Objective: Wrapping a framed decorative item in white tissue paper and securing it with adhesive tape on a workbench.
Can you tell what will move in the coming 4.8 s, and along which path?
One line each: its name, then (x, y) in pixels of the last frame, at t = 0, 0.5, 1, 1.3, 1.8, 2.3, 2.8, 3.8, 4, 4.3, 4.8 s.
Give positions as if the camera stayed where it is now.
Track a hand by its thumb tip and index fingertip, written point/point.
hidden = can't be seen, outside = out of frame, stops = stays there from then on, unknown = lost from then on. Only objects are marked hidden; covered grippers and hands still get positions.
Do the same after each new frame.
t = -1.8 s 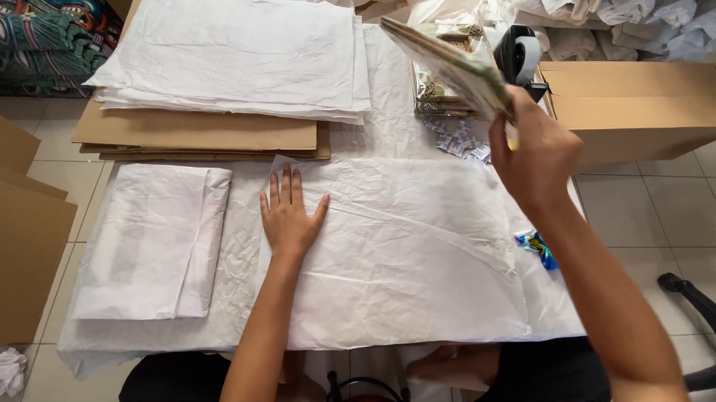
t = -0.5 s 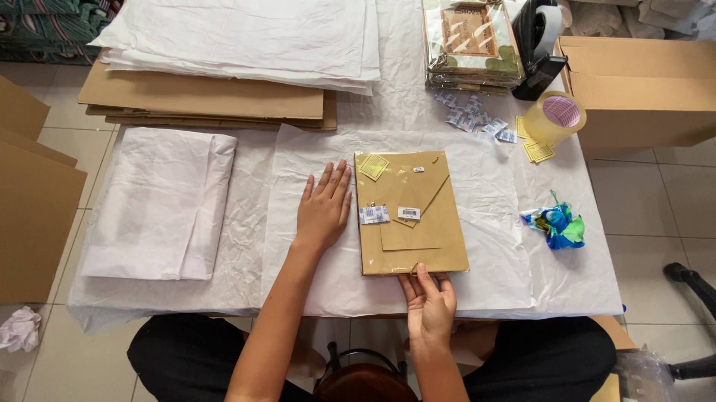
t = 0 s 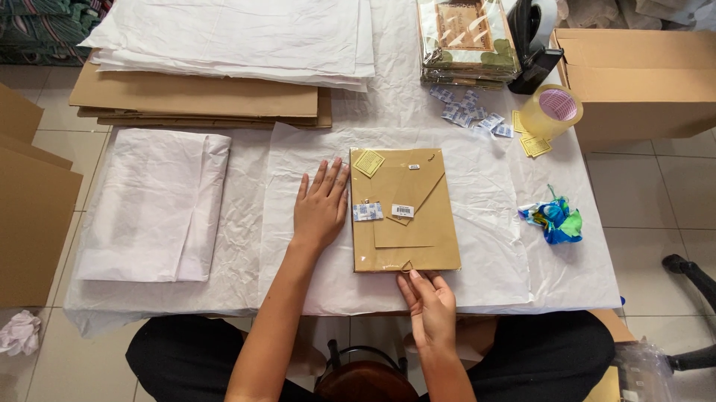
left hand: (345, 193)/(348, 166) (346, 194)/(347, 166) (345, 193)/(348, 166) (356, 194)/(352, 164) (359, 192)/(352, 160) (370, 196)/(357, 161) (289, 158)/(269, 132) (288, 130)/(281, 119) (284, 130)/(281, 122) (328, 133)/(334, 116) (368, 156)/(366, 127)
right hand: (414, 274)/(419, 263) (420, 284)/(414, 276) (430, 280)/(422, 267) (419, 232)/(442, 199) (442, 214)/(462, 183) (429, 201)/(440, 174) (485, 169)/(497, 153) (452, 147)/(448, 118) (457, 141)/(456, 129) (451, 140)/(452, 131) (429, 152)/(434, 134)

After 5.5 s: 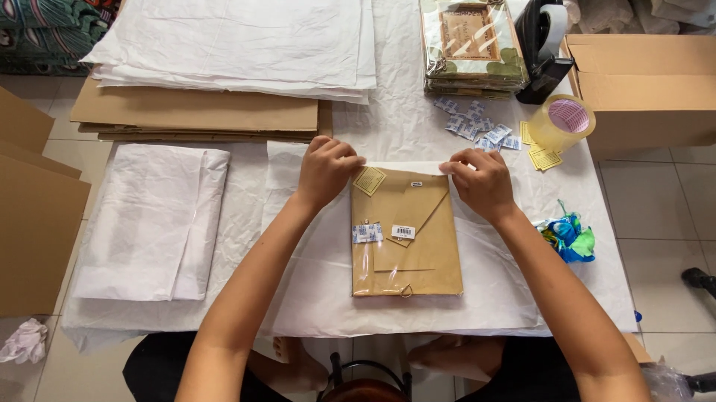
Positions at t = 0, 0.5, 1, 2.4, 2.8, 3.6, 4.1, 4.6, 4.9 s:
left hand: (360, 166)/(360, 164) (358, 171)/(362, 165) (364, 170)/(371, 163) (391, 332)/(395, 325) (350, 179)/(362, 166) (349, 151)/(348, 155) (333, 157)/(332, 162) (281, 152)/(284, 154) (353, 176)/(366, 161)
right hand: (452, 167)/(445, 170) (453, 183)/(435, 171) (382, 300)/(368, 264) (383, 288)/(371, 261) (445, 170)/(434, 155) (452, 150)/(449, 156) (452, 163)/(446, 165) stops

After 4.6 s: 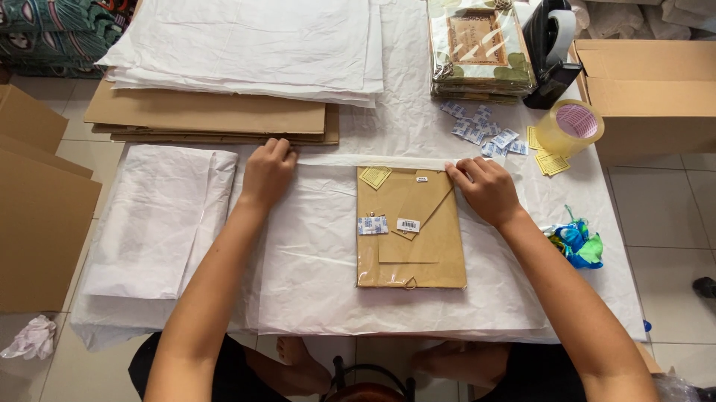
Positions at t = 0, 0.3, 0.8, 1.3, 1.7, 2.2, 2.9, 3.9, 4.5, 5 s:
left hand: (289, 155)/(292, 157) (359, 179)/(373, 165) (438, 193)/(422, 162) (436, 193)/(421, 162) (436, 194)/(421, 162) (437, 192)/(421, 158) (436, 192)/(422, 161) (439, 194)/(423, 164) (439, 195)/(424, 167) (438, 212)/(420, 172)
right hand: (458, 170)/(452, 168) (458, 170)/(452, 168) (471, 171)/(467, 161) (547, 159)/(542, 145) (483, 158)/(485, 151) (541, 162)/(538, 164) (435, 244)/(438, 213) (403, 328)/(403, 320) (406, 315)/(404, 315) (401, 256)/(418, 256)

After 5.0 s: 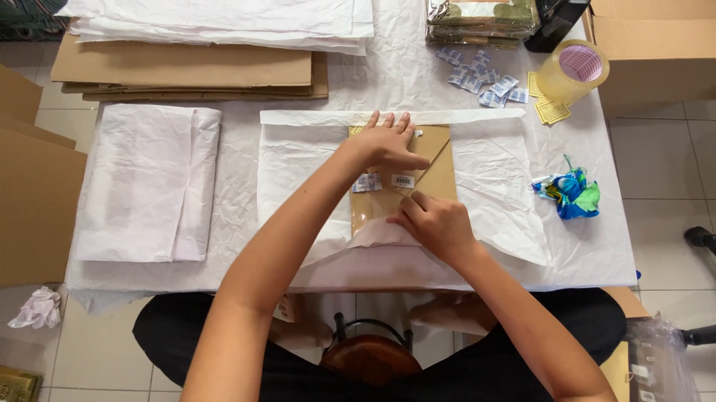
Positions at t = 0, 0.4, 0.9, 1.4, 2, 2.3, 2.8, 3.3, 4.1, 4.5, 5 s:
left hand: (430, 166)/(412, 126) (385, 213)/(426, 142) (378, 228)/(427, 141) (378, 228)/(428, 141) (376, 231)/(426, 140) (372, 219)/(419, 142) (285, 309)/(287, 221) (261, 244)/(263, 255) (406, 194)/(399, 159) (398, 148)/(380, 122) (393, 149)/(381, 124)
right hand: (392, 211)/(409, 211) (393, 214)/(420, 212) (496, 247)/(494, 237) (546, 225)/(559, 203) (483, 212)/(508, 178) (399, 149)/(417, 114) (401, 149)/(414, 120) (400, 150)/(415, 121) (400, 148)/(416, 119) (403, 147)/(414, 121) (389, 140)/(399, 113)

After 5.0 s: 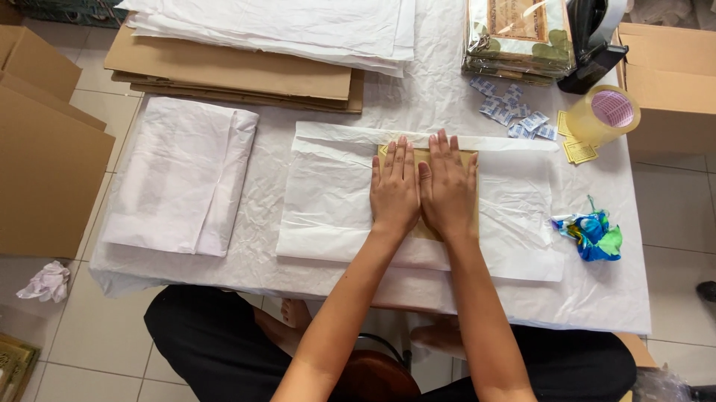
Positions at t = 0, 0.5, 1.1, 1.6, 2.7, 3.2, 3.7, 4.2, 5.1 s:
white tissue paper sheet: (421, 201) (421, 201) (416, 202) (419, 204) (425, 202) (431, 202) (436, 205) (442, 203) (443, 204)
left hand: (419, 172)/(410, 146) (310, 288)/(282, 276) (329, 250)/(318, 243) (313, 236)/(316, 227) (403, 260)/(422, 226) (416, 262)/(440, 235) (427, 267)/(449, 242) (434, 274)/(449, 248) (440, 276)/(453, 248)
right hand: (418, 163)/(430, 138) (414, 167)/(422, 140) (383, 149)/(408, 135) (368, 156)/(379, 132) (431, 156)/(428, 145) (483, 140)/(462, 123) (442, 133)/(451, 129) (446, 155)/(445, 141) (484, 259)/(483, 261)

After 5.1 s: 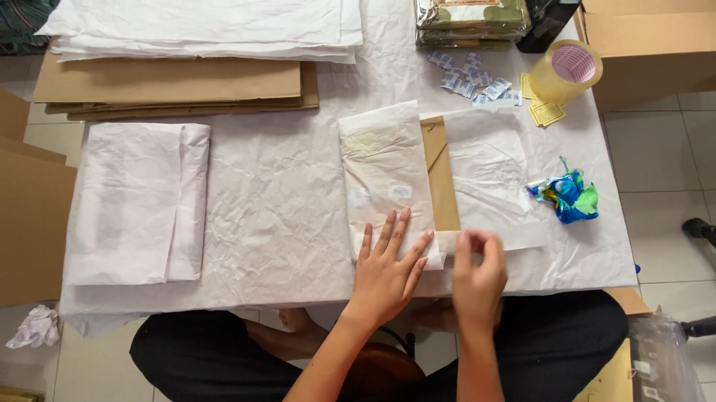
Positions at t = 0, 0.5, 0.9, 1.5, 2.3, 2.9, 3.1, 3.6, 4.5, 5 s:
white tissue paper sheet: (420, 185) (424, 187) (422, 184) (426, 186) (429, 188) (428, 187) (427, 188) (426, 188) (431, 194) (428, 197)
left hand: (424, 260)/(432, 230) (417, 255)/(425, 223) (419, 257)/(428, 227) (409, 102)/(409, 99) (412, 114)/(415, 110) (426, 140)/(420, 126) (423, 144)/(420, 123) stops
right hand: (465, 236)/(465, 238) (432, 262)/(437, 267) (439, 258)/(446, 253) (442, 258)/(447, 250) (439, 255)/(439, 247) (440, 253)/(443, 248) (450, 248)/(452, 242) (454, 109)/(451, 112) (470, 218)/(466, 211) (567, 236)/(583, 234)

